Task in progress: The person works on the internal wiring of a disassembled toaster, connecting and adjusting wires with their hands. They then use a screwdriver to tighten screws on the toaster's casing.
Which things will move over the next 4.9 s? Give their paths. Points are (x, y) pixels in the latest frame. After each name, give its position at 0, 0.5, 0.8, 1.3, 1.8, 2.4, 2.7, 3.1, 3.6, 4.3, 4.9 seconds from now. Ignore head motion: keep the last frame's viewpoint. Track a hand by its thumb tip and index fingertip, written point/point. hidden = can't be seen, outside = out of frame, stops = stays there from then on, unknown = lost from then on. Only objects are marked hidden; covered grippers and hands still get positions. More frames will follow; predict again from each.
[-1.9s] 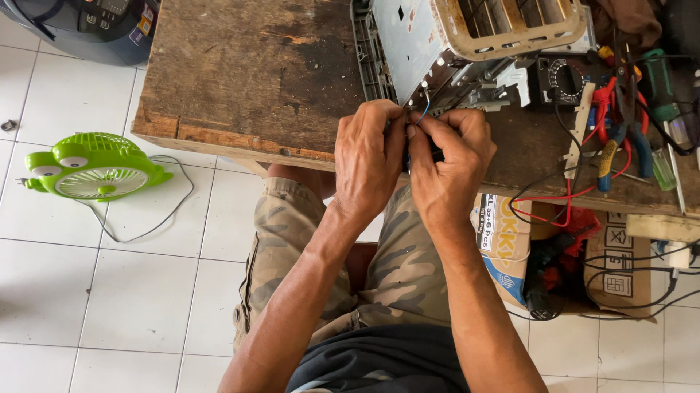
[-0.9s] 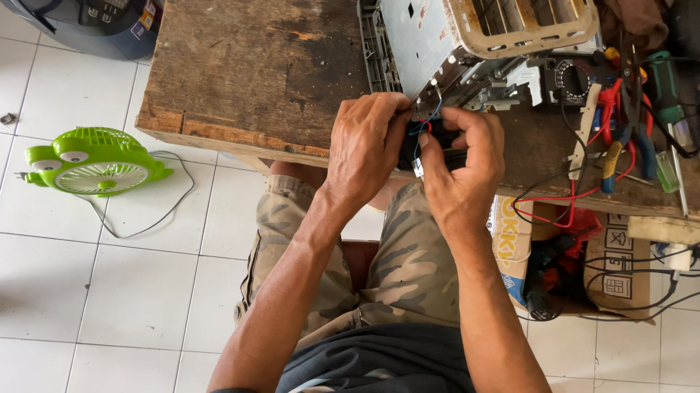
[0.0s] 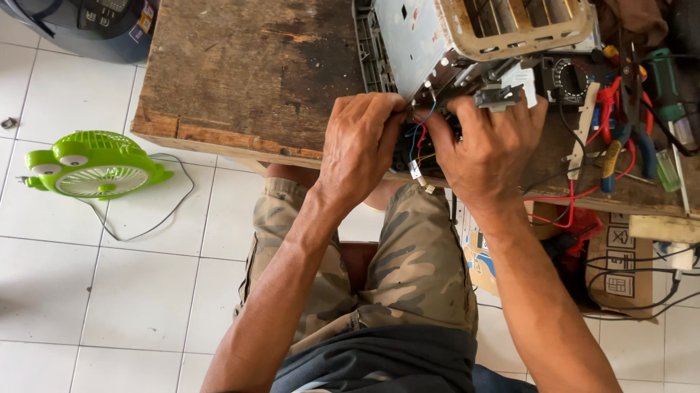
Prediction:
left hand: (403, 114)/(403, 108) (411, 110)/(410, 109) (410, 111)/(410, 110) (405, 107)/(405, 116) (405, 110)/(406, 110) (401, 109)/(406, 112) (401, 110)/(408, 114) (403, 109)/(409, 110) (405, 107)/(409, 112) (384, 165)/(392, 150) (364, 234)/(360, 212)
right hand: (415, 105)/(451, 108) (425, 96)/(450, 108) (423, 97)/(445, 108) (444, 173)/(438, 153) (386, 180)/(409, 121) (383, 179)/(411, 119) (390, 168)/(403, 121) (395, 164)/(412, 117) (396, 164)/(411, 116) (366, 284)/(357, 274) (437, 193)/(443, 185)

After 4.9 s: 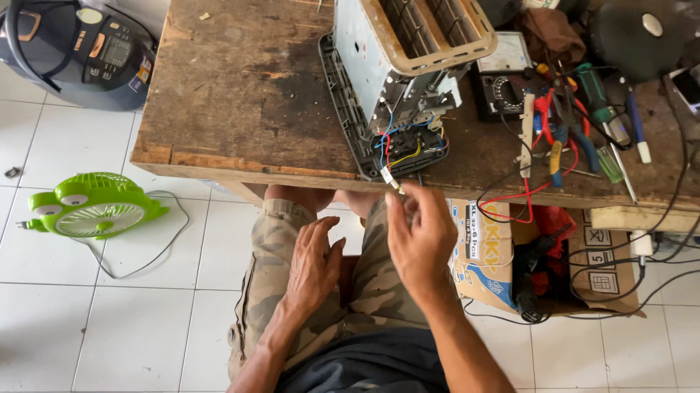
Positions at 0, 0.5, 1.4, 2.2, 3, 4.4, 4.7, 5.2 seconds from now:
disassembled two-slot toaster: (400, 71) (400, 71) (400, 71) (400, 71) (406, 55) stops
left hand: (343, 241)/(338, 221) (381, 205)/(375, 175) (376, 153)/(382, 146) (385, 118)/(384, 110) (383, 118)/(386, 110) (385, 116)/(387, 114) (385, 118)/(389, 115) (382, 114)/(383, 112)
right hand: (397, 193)/(403, 186) (393, 182)/(392, 182) (404, 181)/(400, 182) (398, 144)/(397, 132) (398, 109)/(390, 109) (395, 124)/(388, 127) stops

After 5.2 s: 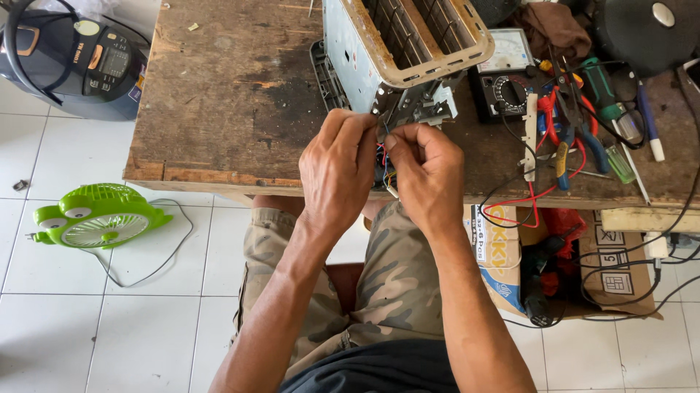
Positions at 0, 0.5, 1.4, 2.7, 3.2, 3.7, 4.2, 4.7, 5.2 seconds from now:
right hand: (391, 139)/(385, 139) (385, 119)/(382, 115) (384, 118)/(379, 118) (384, 125)/(385, 119) (381, 124)/(380, 124) (377, 128)/(378, 129) (387, 118)/(381, 122) (391, 111)/(387, 116) (390, 113)/(388, 119)

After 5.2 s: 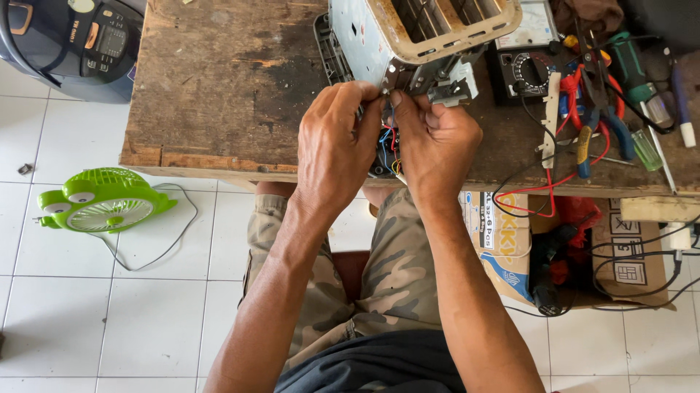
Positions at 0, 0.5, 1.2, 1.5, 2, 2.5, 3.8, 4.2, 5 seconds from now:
disassembled two-slot toaster: (415, 52) (412, 51) (416, 51) (416, 53) (414, 59) (420, 54) (425, 55) (429, 56) (431, 59)
left hand: (380, 97)/(377, 98) (375, 98)/(371, 99) (360, 103)/(395, 23) (364, 102)/(393, 25) (355, 102)/(392, 27) (365, 99)/(394, 20) (369, 83)/(393, 25) (370, 92)/(396, 26) (368, 90)/(396, 27)
right hand: (401, 94)/(399, 100) (393, 143)/(398, 105) (388, 150)/(382, 99) (391, 152)/(377, 103) (422, 149)/(386, 82) (423, 111)/(445, 131) (396, 82)/(511, 15) (399, 88)/(513, 22) (392, 97)/(494, 38)

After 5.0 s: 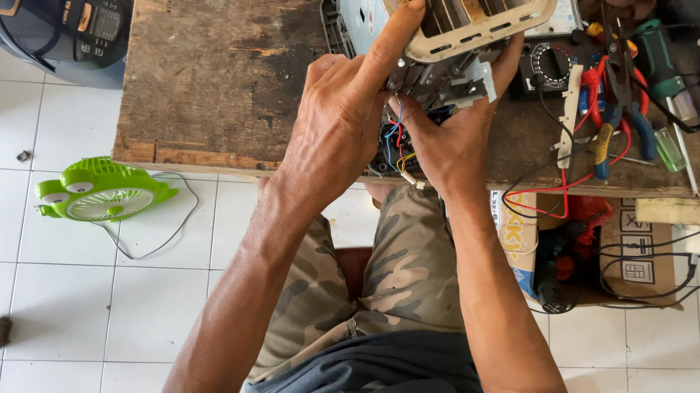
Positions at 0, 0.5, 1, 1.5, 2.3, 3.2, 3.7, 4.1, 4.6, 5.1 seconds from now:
disassembled two-slot toaster: (444, 52) (443, 51) (444, 52) (441, 56) (434, 47) (421, 35) (383, 51) (383, 53) (386, 58) (392, 55)
left hand: (374, 86)/(407, 17) (372, 83)/(408, 6) (380, 86)/(408, 8) (376, 91)/(405, 12) (379, 88)/outside (405, 186)/(409, 169) (325, 204)/(330, 181) (309, 189)/(312, 152) (338, 127)/(327, 95) (320, 131)/(323, 109)
right hand: (400, 92)/(515, 29) (398, 90)/(510, 25) (397, 89)/(512, 24) (400, 91)/(515, 31) (456, 218)/(480, 190) (438, 224)/(425, 218) (412, 261)/(406, 240) (443, 214)/(433, 193) (412, 157)/(420, 132) (410, 128)/(414, 103)

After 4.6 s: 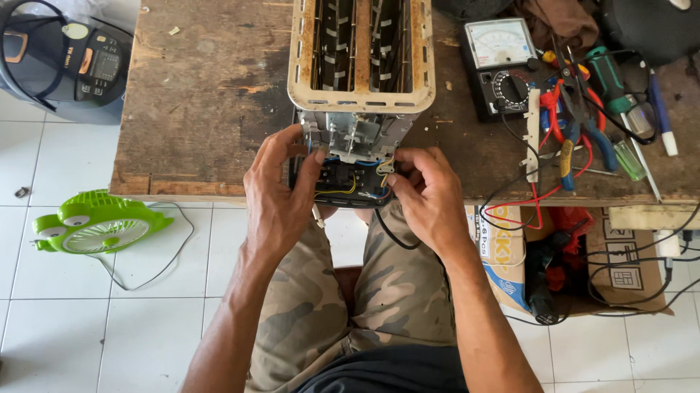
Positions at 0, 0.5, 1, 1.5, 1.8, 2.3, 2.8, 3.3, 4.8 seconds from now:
disassembled two-slot toaster: (357, 93) (361, 91) (367, 97) (362, 93) (361, 89) (351, 99) (350, 96) (404, 96) (400, 100)
left hand: (316, 155)/(306, 127) (301, 159)/(303, 139) (310, 158)/(305, 144) (311, 155)/(305, 146) (307, 150)/(301, 139) (304, 159)/(299, 150) (299, 157)/(293, 147) (349, 188)/(353, 178) (369, 239)/(349, 205)
right hand: (390, 178)/(395, 155) (384, 153)/(387, 129) (391, 151)/(388, 147) (391, 150)/(386, 138) (392, 150)/(389, 133) (386, 155)/(384, 139) (388, 157)/(387, 149) (451, 158)/(445, 156) (444, 189)/(447, 165)

